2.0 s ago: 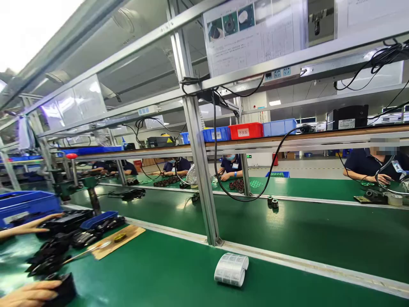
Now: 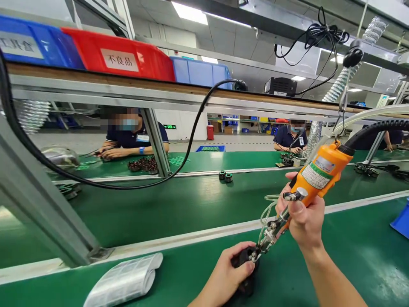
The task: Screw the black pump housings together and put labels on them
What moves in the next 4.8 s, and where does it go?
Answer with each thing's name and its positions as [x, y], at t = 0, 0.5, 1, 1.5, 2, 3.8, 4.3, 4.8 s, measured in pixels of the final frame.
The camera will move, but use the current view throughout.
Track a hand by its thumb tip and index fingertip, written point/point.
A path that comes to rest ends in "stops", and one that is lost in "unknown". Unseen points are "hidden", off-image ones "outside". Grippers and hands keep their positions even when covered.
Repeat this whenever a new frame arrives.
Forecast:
orange electric screwdriver: [307, 188] [278, 187] [282, 190] [333, 202] [288, 199] hidden hidden [341, 186]
black pump housing: [246, 269] [245, 268] [245, 272] [256, 275] [252, 280] [245, 245] [247, 243] [250, 265]
left hand: [256, 264]/[257, 248] [257, 263]/[259, 256] [255, 269]/[257, 254] outside/[271, 258] outside/[272, 240] [242, 260]/[233, 231] [249, 264]/[234, 230] [258, 284]/[245, 233]
right hand: [283, 199]/[289, 177] [249, 205]/[264, 190] [254, 198]/[268, 186] [307, 219]/[310, 183] [257, 214]/[272, 185] unknown

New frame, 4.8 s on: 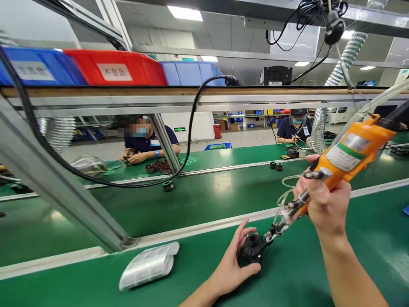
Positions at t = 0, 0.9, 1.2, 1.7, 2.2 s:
orange electric screwdriver: [329, 173] [276, 182] [282, 179] [318, 181] [268, 191]
black pump housing: [251, 250] [255, 251] [256, 249] [259, 253] [262, 256]
left hand: [261, 266]/[249, 222] [267, 265]/[264, 237] [264, 266]/[260, 235] [273, 272]/[269, 236] [272, 269]/[273, 250]
right hand: [302, 176]/[309, 161] [244, 197]/[263, 182] [253, 188]/[269, 174] [278, 200]/[292, 172] [231, 214]/[253, 191]

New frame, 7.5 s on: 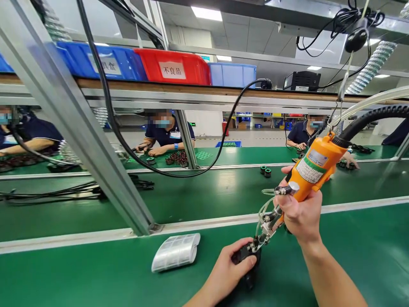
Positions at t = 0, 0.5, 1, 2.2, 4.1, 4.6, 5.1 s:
orange electric screwdriver: [304, 179] [277, 185] [289, 183] [267, 201] hidden hidden [255, 206]
black pump housing: [247, 263] [248, 264] [251, 268] [258, 275] [259, 231] stops
left hand: [257, 258]/[257, 245] [258, 258]/[260, 250] [258, 291]/[256, 244] [271, 301]/[272, 241] unknown
right hand: [273, 192]/[284, 174] [244, 205]/[262, 186] [259, 197]/[274, 179] [230, 224]/[251, 203] unknown

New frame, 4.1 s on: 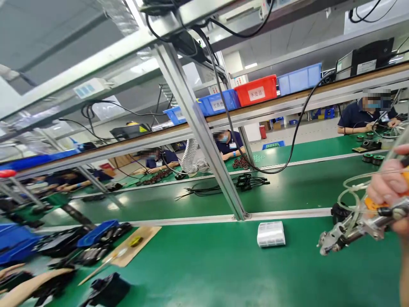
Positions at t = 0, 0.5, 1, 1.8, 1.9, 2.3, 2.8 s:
orange electric screwdriver: hidden hidden [376, 176] [343, 174] [343, 173] [319, 182] outside
black pump housing: [110, 292] hidden hidden [304, 253] [303, 254] [304, 255] [307, 251]

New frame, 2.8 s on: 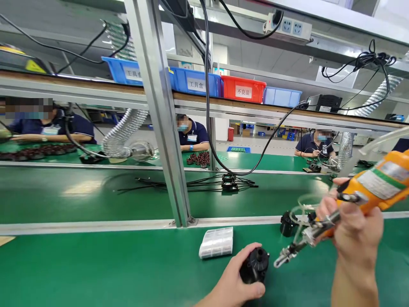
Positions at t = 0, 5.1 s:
orange electric screwdriver: [361, 196] [322, 195]
black pump housing: [254, 266] [260, 221]
left hand: [260, 296]/[260, 248] [250, 278]/[248, 258]
right hand: [331, 198]/[334, 187] [299, 203]/[301, 186]

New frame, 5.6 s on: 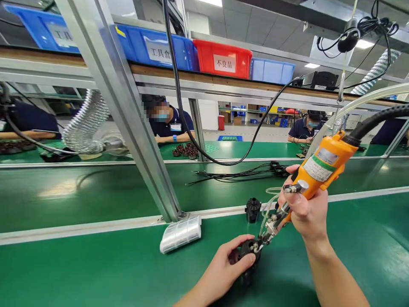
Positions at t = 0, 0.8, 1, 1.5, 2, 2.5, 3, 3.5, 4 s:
orange electric screwdriver: [311, 179] [287, 183] [287, 181] [347, 183] [285, 194] [276, 192] [376, 194] [373, 195] [377, 199]
black pump housing: [246, 260] [246, 262] [248, 260] [256, 272] [257, 272] [257, 270] [236, 215] stops
left hand: [256, 256]/[255, 240] [258, 256]/[258, 243] [255, 256]/[257, 242] outside/[266, 246] [273, 306]/[269, 242] [271, 305]/[267, 245] [235, 238]/[221, 217] [238, 259]/[244, 247] [240, 263]/[245, 258]
right hand: [280, 191]/[290, 171] [256, 196]/[271, 187] [256, 194]/[272, 182] [324, 198]/[316, 175] [239, 220]/[260, 192] [241, 218]/[260, 197] outside/[382, 167] outside/[372, 167] outside/[376, 170]

